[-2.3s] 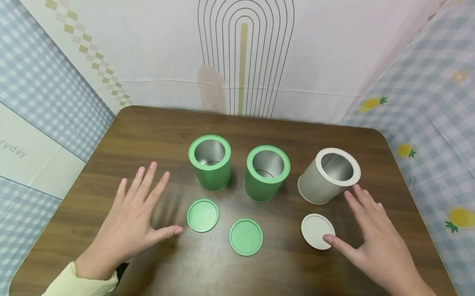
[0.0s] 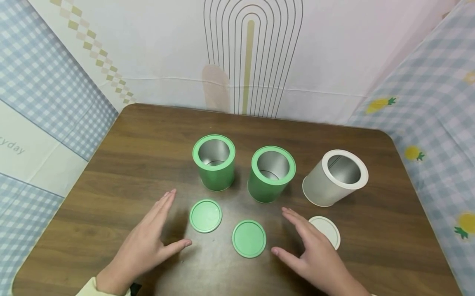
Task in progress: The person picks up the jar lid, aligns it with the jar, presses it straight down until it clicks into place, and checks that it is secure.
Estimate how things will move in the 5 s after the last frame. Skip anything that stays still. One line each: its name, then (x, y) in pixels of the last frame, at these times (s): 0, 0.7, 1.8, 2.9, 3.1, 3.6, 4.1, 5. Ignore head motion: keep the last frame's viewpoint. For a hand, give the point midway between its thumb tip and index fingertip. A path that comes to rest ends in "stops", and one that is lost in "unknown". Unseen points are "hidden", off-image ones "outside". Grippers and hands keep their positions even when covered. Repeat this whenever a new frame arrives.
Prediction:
left hand: (186, 216) (188, 220) (190, 221) (193, 223) (193, 223) (194, 222) (195, 222) (198, 220)
right hand: (278, 230) (264, 230) (244, 229) (235, 229) (234, 229) (231, 229) (228, 230) (223, 228)

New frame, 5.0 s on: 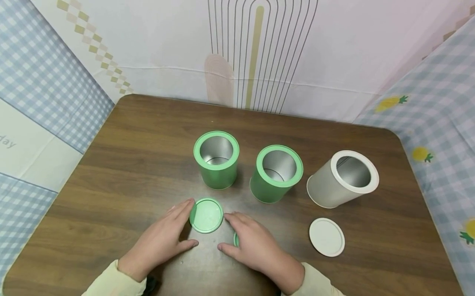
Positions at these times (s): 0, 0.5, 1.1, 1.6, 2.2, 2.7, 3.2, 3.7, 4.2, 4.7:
left hand: (198, 220) (203, 217) (204, 216) (203, 214) (200, 211) (200, 210) (198, 212) (198, 213) (198, 215) (200, 217)
right hand: (224, 230) (222, 228) (221, 229) (222, 226) (223, 224) (224, 222) (223, 222) (224, 220) (221, 218) (219, 218)

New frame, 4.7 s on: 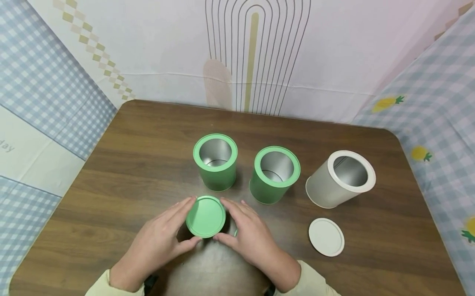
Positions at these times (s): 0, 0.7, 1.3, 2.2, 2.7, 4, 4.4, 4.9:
green round lid: (206, 216) (205, 211) (206, 200) (207, 188) (208, 180) (208, 167) (207, 166) (207, 162)
left hand: (199, 218) (200, 211) (199, 203) (201, 190) (202, 183) (202, 170) (202, 167) (203, 164)
right hand: (219, 219) (216, 214) (218, 203) (218, 191) (219, 183) (218, 170) (217, 169) (217, 165)

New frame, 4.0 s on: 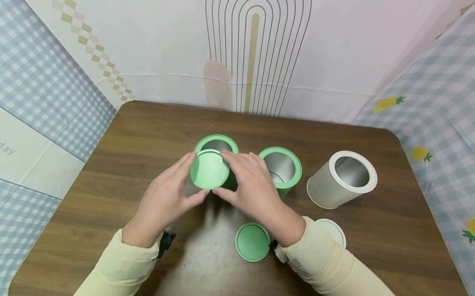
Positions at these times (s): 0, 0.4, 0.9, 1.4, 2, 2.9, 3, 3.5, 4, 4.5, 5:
green round lid: (209, 169) (208, 168) (209, 164) (211, 160) (216, 152) stops
left hand: (204, 172) (204, 170) (205, 166) (206, 161) (211, 153) (212, 150) (212, 150) (210, 147) (208, 147) (208, 148) (204, 152)
right hand: (220, 173) (219, 171) (218, 167) (219, 163) (224, 154) (225, 151) (226, 150) (226, 147) (226, 146) (227, 148) (237, 149)

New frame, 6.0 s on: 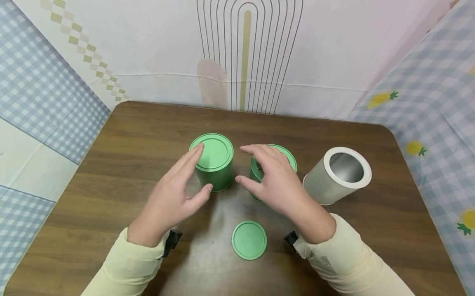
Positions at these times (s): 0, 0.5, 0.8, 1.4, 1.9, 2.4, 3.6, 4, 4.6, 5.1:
left hand: (208, 166) (215, 176) (220, 185) (229, 199) (233, 205) (235, 209) (239, 215) (240, 217) (238, 218) (239, 222)
right hand: (241, 164) (241, 177) (244, 186) (250, 201) (256, 208) (258, 213) (261, 221) (257, 225) (257, 228) (258, 229)

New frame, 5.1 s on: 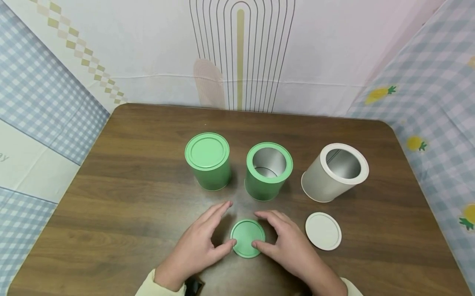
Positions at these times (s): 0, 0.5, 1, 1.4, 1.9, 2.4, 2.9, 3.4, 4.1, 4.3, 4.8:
green round lid: (248, 238) (248, 238) (248, 238) (248, 238) (248, 241) (248, 240) (248, 239) (248, 235) (250, 229) (251, 227) (252, 222)
left hand: (235, 220) (237, 224) (239, 227) (239, 231) (240, 232) (242, 235) (244, 235) (245, 230) (246, 226) (247, 225) (249, 221)
right hand: (255, 228) (255, 231) (255, 233) (256, 236) (256, 240) (256, 241) (255, 241) (256, 238) (257, 232) (257, 230) (260, 226)

